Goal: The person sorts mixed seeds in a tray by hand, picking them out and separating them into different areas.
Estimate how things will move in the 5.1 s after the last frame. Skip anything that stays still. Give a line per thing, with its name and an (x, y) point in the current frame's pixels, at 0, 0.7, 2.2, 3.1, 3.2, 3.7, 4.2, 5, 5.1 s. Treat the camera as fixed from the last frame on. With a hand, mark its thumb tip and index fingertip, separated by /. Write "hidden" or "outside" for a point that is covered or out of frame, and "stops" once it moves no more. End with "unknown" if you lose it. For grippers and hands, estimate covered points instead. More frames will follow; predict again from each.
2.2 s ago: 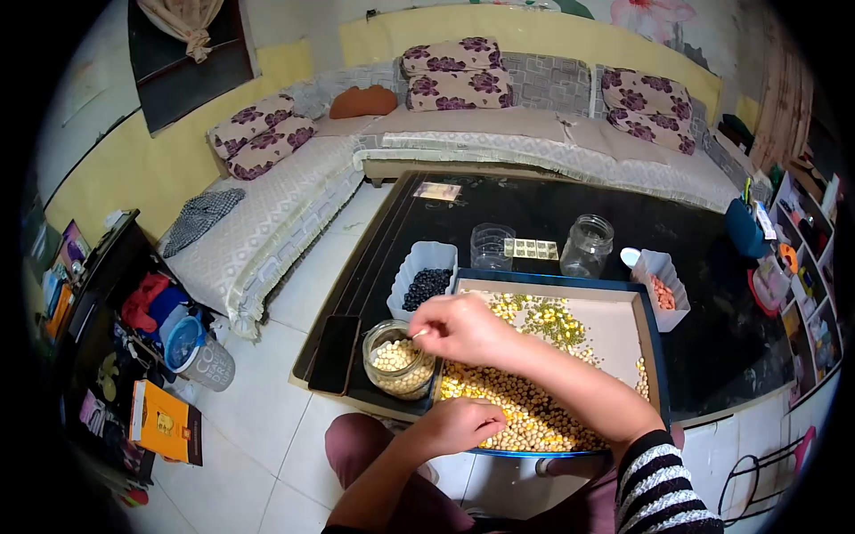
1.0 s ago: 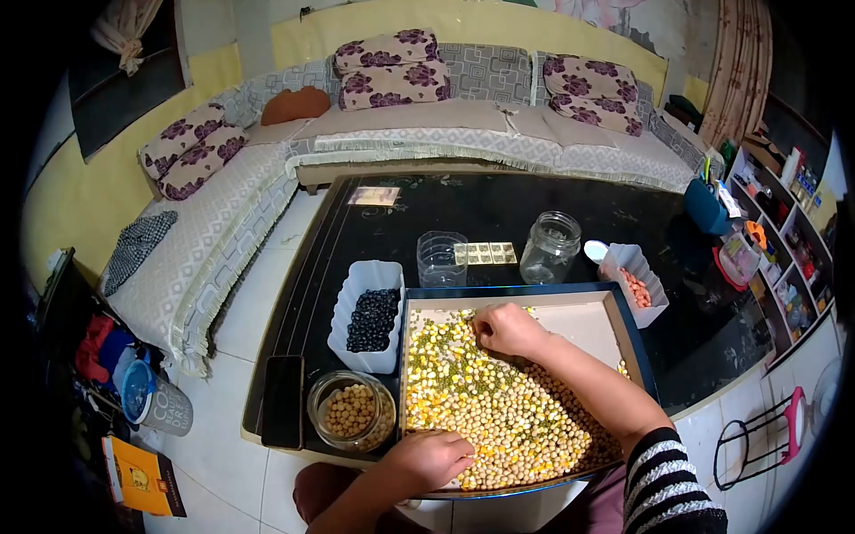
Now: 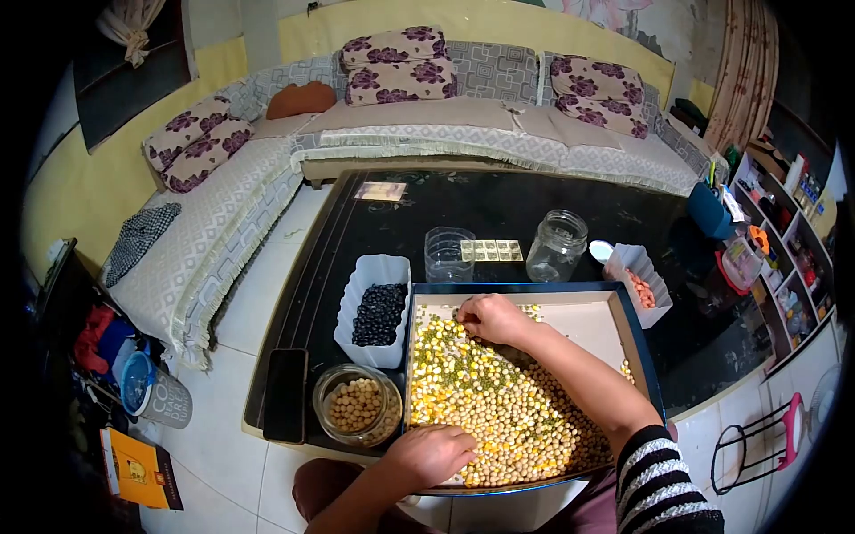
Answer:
right hand: (469, 324)/(463, 317) (493, 341)/(490, 337) (369, 383)/(370, 376) (476, 314)/(471, 311) (478, 314)/(473, 312) (470, 323)/(465, 318) (434, 330)/(430, 324) (451, 321)/(446, 313) (449, 327)/(443, 317)

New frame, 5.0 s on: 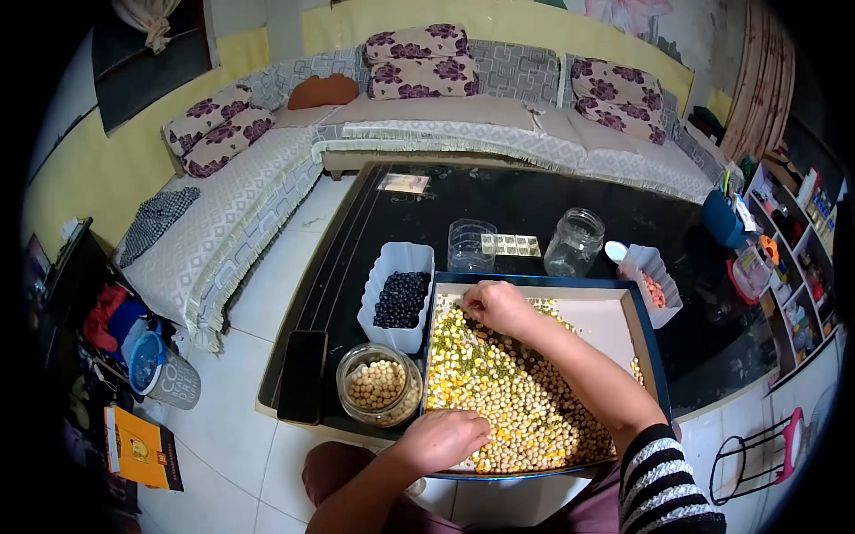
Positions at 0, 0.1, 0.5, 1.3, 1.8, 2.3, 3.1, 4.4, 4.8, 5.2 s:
pinch of pale soybeans: hidden hidden hidden (466, 315) (464, 315) (382, 363) hidden hidden hidden hidden
right hand: (471, 310)/(466, 302) (468, 316)/(463, 306) (490, 322)/(490, 313) (472, 322)/(471, 317) (474, 322)/(474, 316) (391, 363)/(385, 354) (456, 312)/(452, 310) (511, 327)/(508, 320) (516, 345)/(512, 337) (524, 357)/(521, 350)

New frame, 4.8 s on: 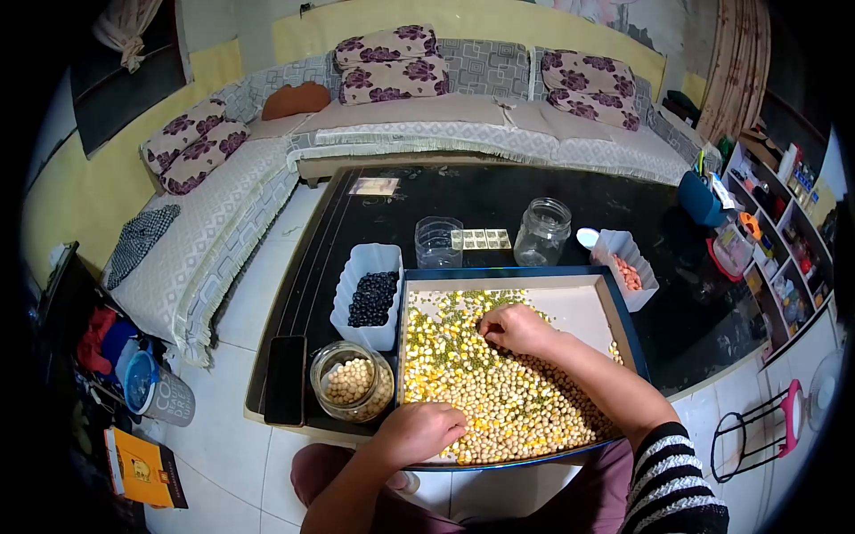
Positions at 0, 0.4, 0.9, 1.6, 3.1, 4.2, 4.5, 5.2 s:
pinch of pale soybeans: hidden hidden hidden hidden hidden (472, 336) (428, 328) hidden
right hand: (489, 336)/(485, 329) (498, 348)/(495, 341) (488, 348)/(484, 340) (487, 349)/(484, 342) (472, 333)/(472, 327) (479, 343)/(475, 337) (436, 329)/(432, 324) (438, 325)/(436, 323)

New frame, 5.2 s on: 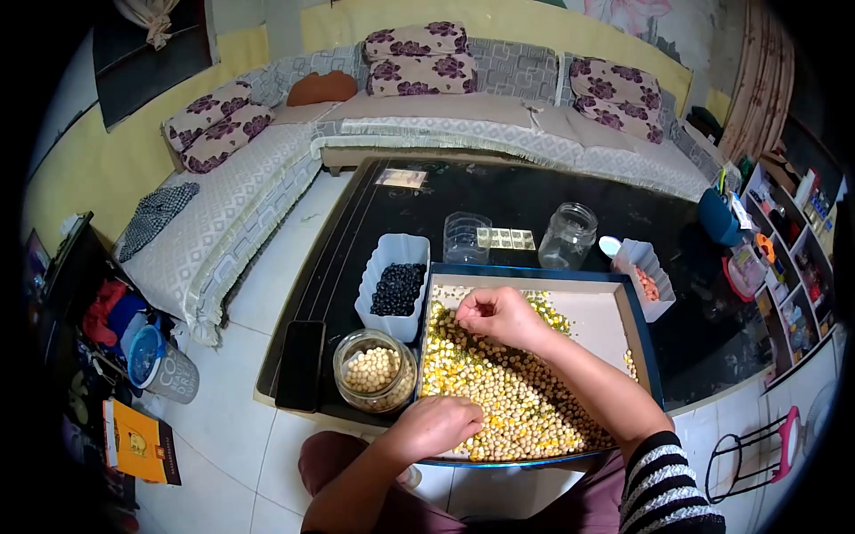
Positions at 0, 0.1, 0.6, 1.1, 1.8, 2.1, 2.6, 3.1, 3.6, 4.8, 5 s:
right hand: (464, 319)/(461, 318) (473, 321)/(469, 317) (498, 333)/(496, 326) (488, 335)/(484, 329) (455, 313)/(452, 306) (481, 317)/(474, 309) (493, 323)/(486, 316) (494, 326)/(487, 313) (465, 322)/(463, 317) (462, 309)/(456, 308) (471, 319)/(468, 315)

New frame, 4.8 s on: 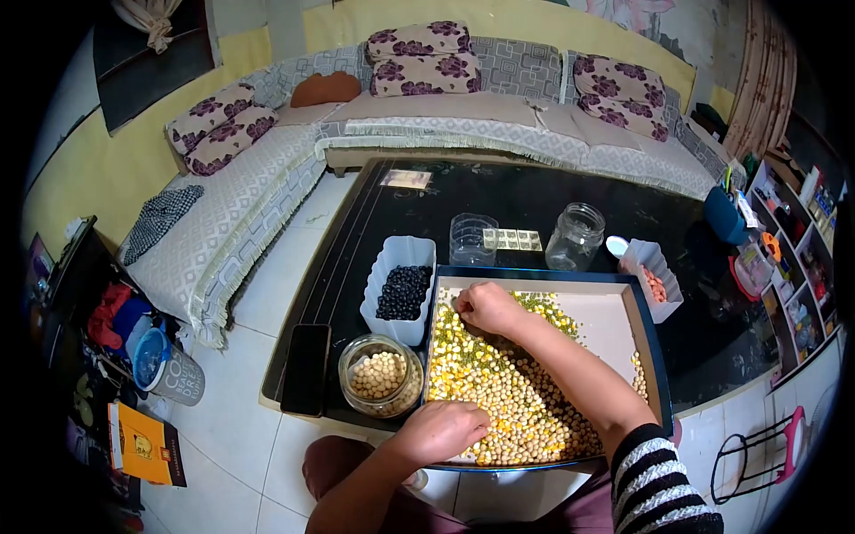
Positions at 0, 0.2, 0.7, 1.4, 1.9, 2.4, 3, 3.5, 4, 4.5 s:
pinch of pale soybeans: hidden hidden hidden hidden (467, 321) (460, 321) (472, 317) (383, 357) hidden hidden
right hand: (469, 312)/(462, 310) (478, 322)/(474, 317) (450, 308)/(445, 303) (461, 323)/(456, 317) (474, 327)/(471, 325) (469, 328)/(464, 326) (481, 328)/(479, 324) (394, 348)/(388, 339) (470, 340)/(467, 330) (479, 338)/(477, 335)

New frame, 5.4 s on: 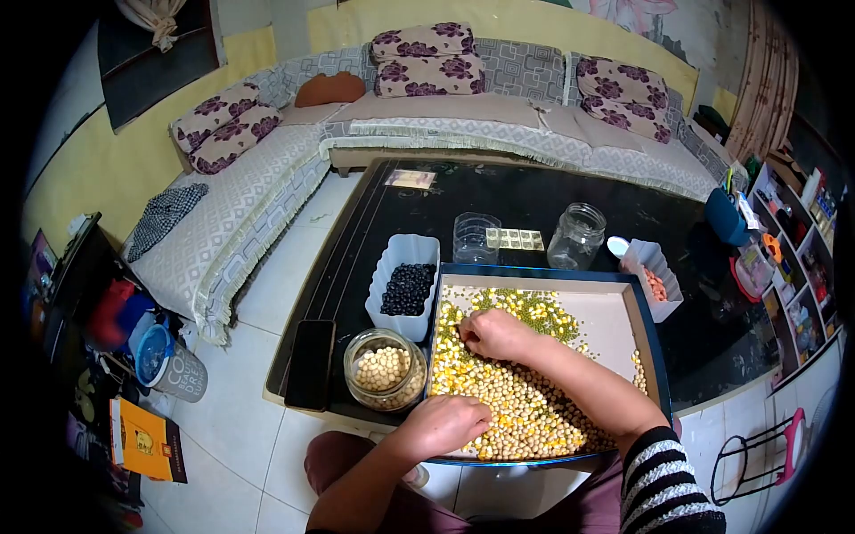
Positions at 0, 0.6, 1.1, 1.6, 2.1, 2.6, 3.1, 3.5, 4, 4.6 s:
pinch of pale soybeans: (464, 335) (459, 339) (392, 347) hidden hidden hidden hidden hidden hidden hidden
right hand: (473, 342)/(469, 336) (470, 347)/(465, 342) (403, 344)/(395, 339) (460, 331)/(454, 326) (464, 335)/(459, 329) (471, 344)/(464, 340) (394, 342)/(387, 338) (442, 334)/(438, 325) (502, 350)/(499, 343) (501, 353)/(499, 346)

